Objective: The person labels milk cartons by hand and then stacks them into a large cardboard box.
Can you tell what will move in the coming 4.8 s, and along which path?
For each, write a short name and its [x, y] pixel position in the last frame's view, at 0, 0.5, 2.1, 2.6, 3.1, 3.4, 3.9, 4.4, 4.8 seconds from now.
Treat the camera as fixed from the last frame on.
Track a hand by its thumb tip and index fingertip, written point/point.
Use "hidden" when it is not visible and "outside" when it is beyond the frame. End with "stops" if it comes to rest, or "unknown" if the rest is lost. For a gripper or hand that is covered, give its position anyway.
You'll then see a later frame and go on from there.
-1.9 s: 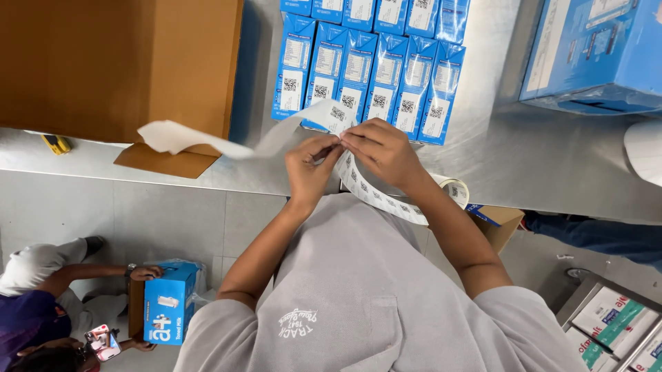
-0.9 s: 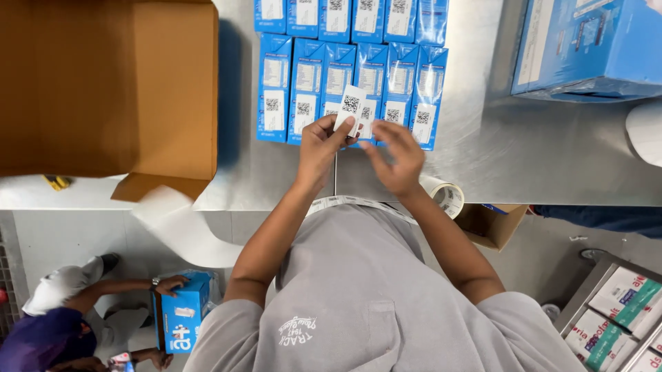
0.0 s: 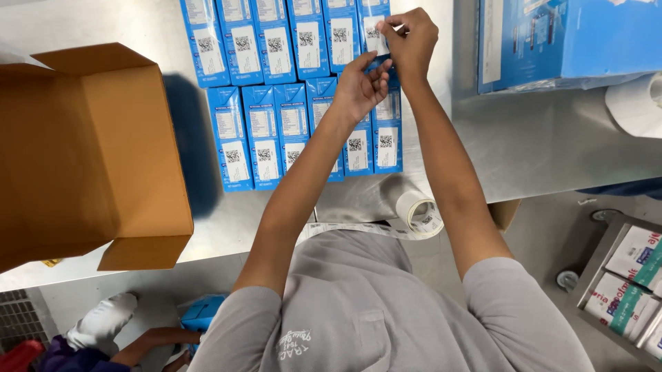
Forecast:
white QR code sticker: [375, 35] [396, 54] stops
roll of QR code labels: [419, 213] [419, 213] [542, 148] [533, 149] [564, 130] [553, 129] [444, 104] [457, 210] [478, 261]
left hand: [373, 55]/[379, 59] [331, 191]/[336, 190] unknown
right hand: [376, 23]/[390, 18] [384, 102]/[419, 64] [519, 132]/[570, 139] [519, 137]/[573, 152] [555, 137]/[572, 136] [570, 130]/[558, 140] [457, 93]/[462, 90] [468, 172]/[461, 152] [484, 212]/[469, 189]

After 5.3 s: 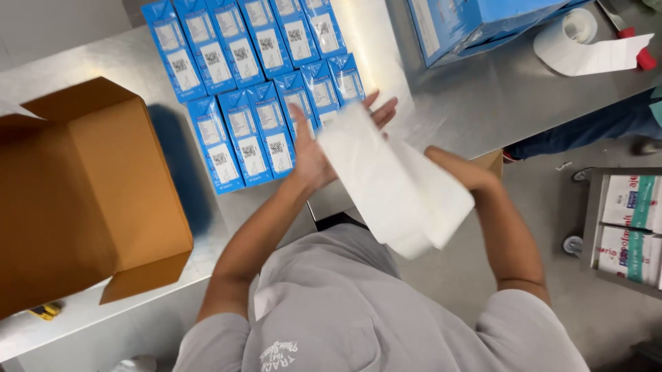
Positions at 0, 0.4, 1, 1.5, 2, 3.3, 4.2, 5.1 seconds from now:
roll of QR code labels: [414, 196] [419, 195] [410, 52] [407, 28] stops
yellow utility knife: [44, 311] [44, 311] [44, 311] [44, 311] [44, 311] [421, 45] [493, 15] [493, 15]
blue milk carton: [215, 145] [215, 145] [215, 145] [215, 145] [215, 145] [215, 145] [215, 145] [53, 110]
left hand: [292, 112]/[381, 115] [306, 112]/[397, 120] [339, 59]/[378, 72] [261, 169]/[295, 162] [101, 300]/[100, 306] [342, 194]/[334, 170] [233, 245]/[232, 240] [153, 267]/[142, 277]
right hand: [430, 160]/[417, 151] [411, 127]/[407, 122] [408, 47]/[408, 53] [417, 75]/[422, 69] [393, 99]/[399, 94] [408, 65]/[414, 67] [263, 162]/[300, 123] [145, 120]/[150, 72]

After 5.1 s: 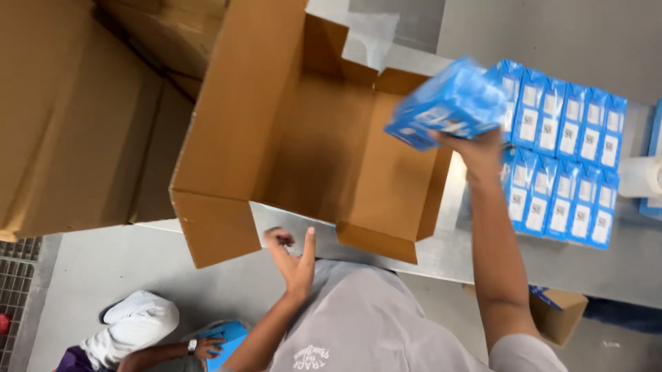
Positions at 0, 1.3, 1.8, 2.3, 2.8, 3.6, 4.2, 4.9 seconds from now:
large open cardboard box: [316, 145] [295, 147] [303, 154] [353, 169] [370, 168] [327, 150] [329, 162] [332, 186]
blue milk carton: [447, 105] [365, 72] stops
blue milk carton: [519, 189] [519, 189] [520, 188] [431, 151] [381, 105] [360, 110] stops
blue milk carton: [507, 95] [507, 95] [507, 95] [507, 95] [507, 95] [566, 132] [547, 117] [352, 156]
left hand: [311, 232]/[292, 233] [207, 210]/[211, 205] [233, 209]/[231, 201] [311, 213]/[299, 202] [325, 227]/[330, 215] [252, 200]/[257, 196] [260, 204]/[264, 198] [280, 222]/[280, 213]
right hand: [430, 133]/[458, 104] [499, 204]/[546, 216] [492, 197]/[530, 189] [414, 159]/[428, 141] [367, 129]/[397, 111] [524, 127]/[557, 127] [525, 112]/[543, 116] [341, 174]/[367, 150]

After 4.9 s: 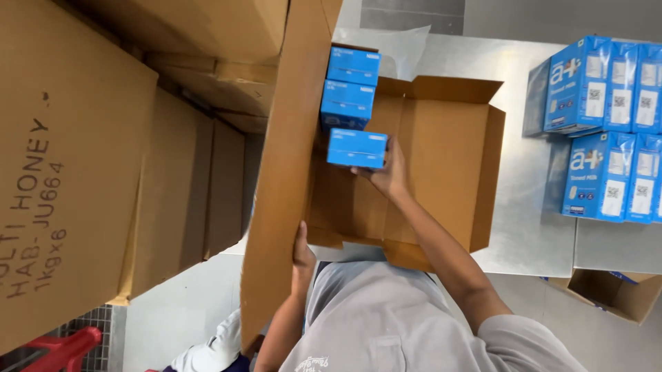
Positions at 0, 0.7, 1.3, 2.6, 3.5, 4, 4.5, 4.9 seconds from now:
large open cardboard box: [346, 181] [358, 177] [331, 162] [358, 188] [315, 178] [379, 175] [387, 168] [358, 165]
blue milk carton: [579, 85] [579, 85] [566, 83] [370, 175] stops
blue milk carton: [601, 176] [601, 176] [601, 176] [601, 176] [589, 185] [430, 226] [361, 200] [391, 210]
left hand: [301, 223]/[301, 214] [309, 251]/[310, 241] [266, 236]/[265, 231] [297, 247]/[296, 239] [245, 251]/[246, 240] [324, 241]/[321, 226] [318, 237]/[317, 229] [308, 246]/[305, 236]
right hand: [353, 169]/[375, 141] [432, 119]/[466, 92] [551, 98]/[585, 92] [371, 192]/[401, 156] [555, 190]/[595, 186] [422, 221]/[439, 203] [358, 206]/[384, 189] [439, 190]/[465, 158]

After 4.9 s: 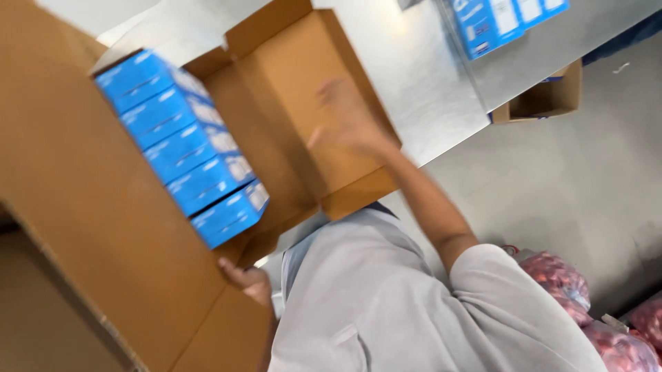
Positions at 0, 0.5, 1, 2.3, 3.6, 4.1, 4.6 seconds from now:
large open cardboard box: [233, 165] [240, 177] [270, 141] [298, 126] [271, 150] [282, 151] [288, 149]
blue milk carton: [488, 25] outside [475, 22] [294, 211] [302, 231] stops
blue milk carton: [529, 12] [529, 12] hidden hidden [523, 6] outside [276, 51]
left hand: [231, 266]/[220, 261] [227, 282]/[216, 282] [260, 245]/[245, 234] [273, 236]/[260, 243] [268, 251]/[265, 259] [292, 257]/[278, 254] [287, 247]/[283, 240]
right hand: [323, 139]/[328, 92] [456, 34]/[508, 7] [474, 36]/[507, 2] [314, 165]/[290, 183] [503, 28]/[547, 2] [467, 36]/outside [283, 81]/[277, 33]

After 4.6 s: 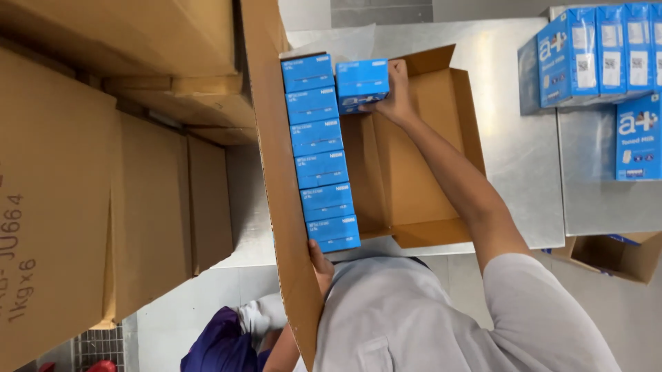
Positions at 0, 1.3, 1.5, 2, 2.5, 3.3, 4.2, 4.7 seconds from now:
large open cardboard box: [352, 160] [348, 166] [347, 164] [340, 170] [342, 166] [346, 167] [340, 171] [342, 171]
blue milk carton: [363, 84] [343, 79] stops
blue milk carton: [639, 137] [650, 140] [516, 144] [347, 116] [344, 111] stops
blue milk carton: [569, 57] [569, 57] [569, 57] [569, 57] [569, 57] [516, 75] [338, 146] [338, 146]
left hand: [314, 246]/[310, 239] [305, 263]/[301, 255] [305, 257]/[300, 252] [300, 258]/[300, 251] [296, 253]/[286, 247] [301, 254]/[296, 249] [284, 256]/[281, 255] [288, 256]/[284, 260]
right hand: [359, 108]/[374, 70] [622, 157]/[650, 150] [492, 164]/[513, 134] [343, 140]/[363, 102] [494, 68]/[548, 38] [489, 113]/[526, 81] [368, 150]/[402, 100] [557, 76]/[622, 69]

